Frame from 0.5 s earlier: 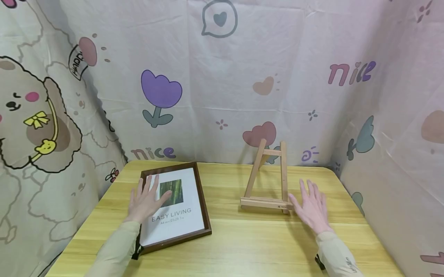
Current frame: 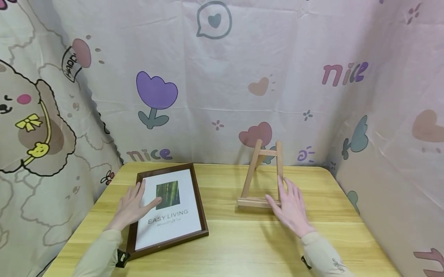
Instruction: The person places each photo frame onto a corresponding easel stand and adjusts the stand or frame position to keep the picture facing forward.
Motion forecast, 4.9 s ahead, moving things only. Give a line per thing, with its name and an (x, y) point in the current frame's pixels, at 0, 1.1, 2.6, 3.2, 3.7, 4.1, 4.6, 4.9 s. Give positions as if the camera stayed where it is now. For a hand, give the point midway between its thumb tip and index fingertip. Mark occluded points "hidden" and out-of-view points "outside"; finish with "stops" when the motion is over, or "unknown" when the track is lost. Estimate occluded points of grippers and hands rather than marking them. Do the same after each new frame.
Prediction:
brown wooden photo frame: (169, 208) (169, 208) (168, 209) (169, 208) (169, 204) (169, 201) (170, 196) (170, 195)
left hand: (145, 191) (129, 212) (127, 234) (128, 234) (128, 233) (129, 229) (130, 225) (130, 224)
right hand: (270, 188) (205, 204) (196, 222) (196, 221) (198, 219) (198, 217) (200, 214) (200, 213)

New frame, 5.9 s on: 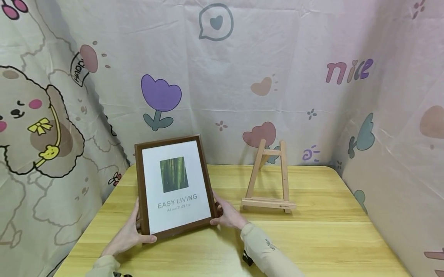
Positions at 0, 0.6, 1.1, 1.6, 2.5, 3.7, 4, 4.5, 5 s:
brown wooden photo frame: (176, 188) (181, 178) (188, 169) (204, 161) (244, 155) (269, 156) stops
left hand: (139, 219) (145, 215) (156, 203) (171, 197) (209, 188) (234, 184) (234, 184) (235, 188) (236, 188)
right hand: (206, 208) (211, 201) (221, 194) (237, 191) (274, 190) (295, 193) stops

